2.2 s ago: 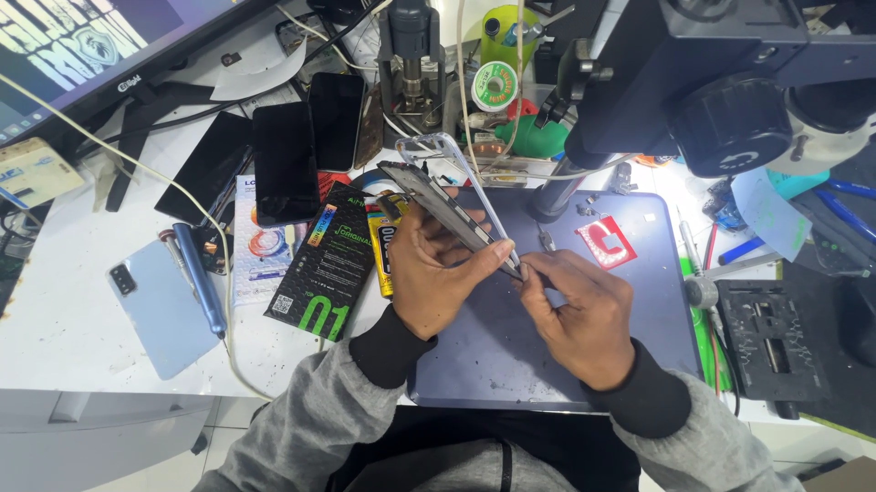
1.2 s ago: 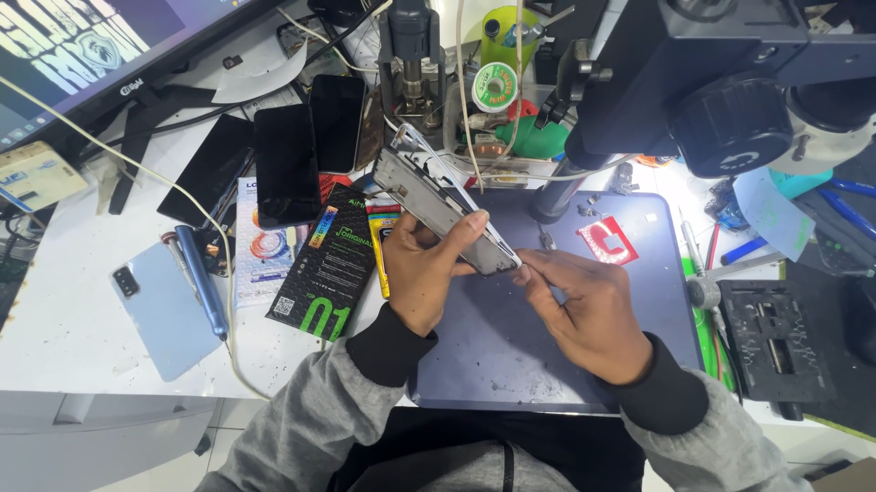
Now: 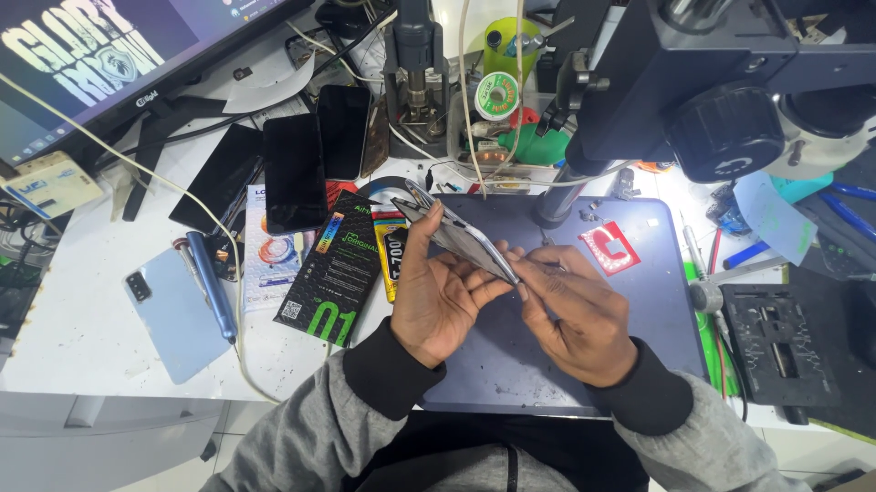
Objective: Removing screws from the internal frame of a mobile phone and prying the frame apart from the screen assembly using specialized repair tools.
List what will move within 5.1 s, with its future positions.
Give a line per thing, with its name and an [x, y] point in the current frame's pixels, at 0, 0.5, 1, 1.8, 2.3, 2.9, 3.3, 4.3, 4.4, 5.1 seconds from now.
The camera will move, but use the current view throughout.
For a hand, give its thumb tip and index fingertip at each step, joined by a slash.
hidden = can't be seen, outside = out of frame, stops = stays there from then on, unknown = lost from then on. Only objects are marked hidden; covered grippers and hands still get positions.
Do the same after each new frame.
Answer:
phone screen assembly with battery: [456, 243] [471, 250] [480, 259] [482, 260] stops
silver phone frame: [467, 228] [481, 241] [487, 252] [489, 254] [491, 255] [490, 255] [491, 258] [491, 250] [491, 250] [499, 251]
left hand: [436, 209]/[478, 242] [442, 209]/[489, 250] [447, 218]/[493, 264] [446, 222]/[496, 269] [441, 227]/[490, 273] [440, 227]/[492, 270] [442, 234]/[491, 275] [435, 225]/[488, 266] [435, 223]/[487, 265] [440, 222]/[499, 266]
right hand: [525, 281]/[512, 256] [529, 289]/[513, 266] [530, 305]/[519, 282] [528, 310]/[520, 280] [527, 298]/[515, 272] [522, 291]/[511, 268] [520, 288]/[505, 266] [522, 291]/[515, 259] [520, 291]/[513, 258] [541, 291]/[522, 264]

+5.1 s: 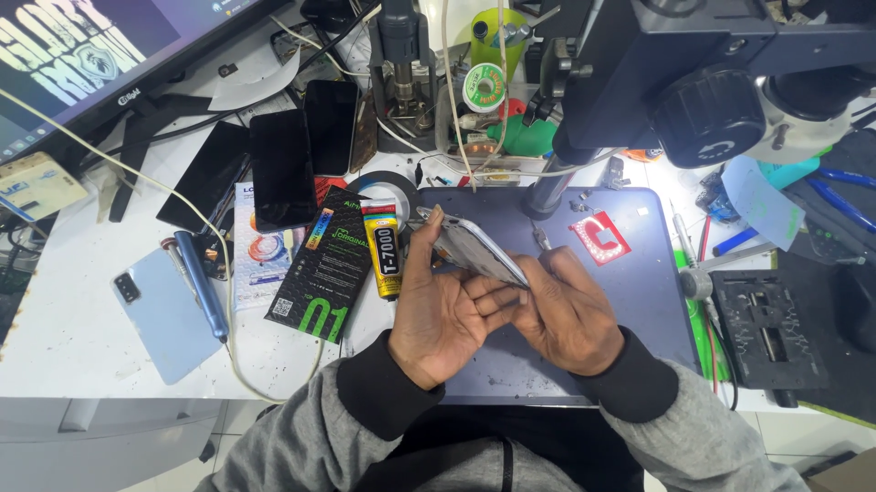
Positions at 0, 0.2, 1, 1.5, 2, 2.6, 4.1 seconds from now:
phone screen assembly with battery: [475, 251] [464, 248] [441, 223] [435, 224] [430, 227] [421, 221] [426, 238]
silver phone frame: [486, 242] [474, 241] [452, 206] [449, 204] [446, 207] [431, 207] [435, 222]
left hand: [426, 215]/[488, 258] [430, 213]/[480, 252] [470, 220]/[463, 220] [483, 229]/[441, 210] [485, 237]/[437, 209] [489, 242]/[424, 199] [510, 267]/[438, 194]
right hand: [528, 281]/[509, 255] [521, 287]/[499, 268] [530, 271]/[514, 253] [532, 277]/[514, 268] [528, 279]/[509, 269] [513, 266]/[499, 250] [514, 276]/[517, 231]

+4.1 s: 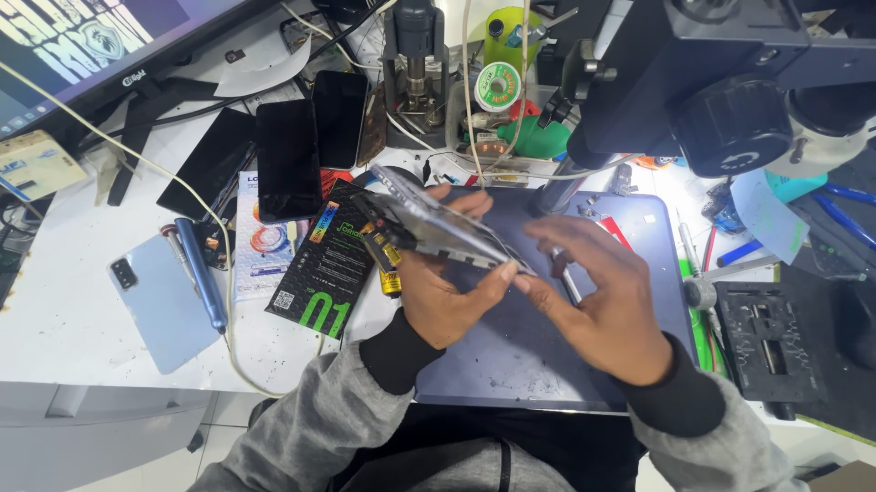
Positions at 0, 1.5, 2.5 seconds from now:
phone screen assembly with battery: [435, 235] [455, 217] [411, 214]
silver phone frame: [445, 219] [476, 244] [531, 240]
left hand: [519, 267]/[449, 191] [488, 244]/[465, 185] [411, 225]/[439, 171]
right hand: [522, 277]/[528, 231] [513, 361]/[502, 263] [571, 290]/[587, 215]

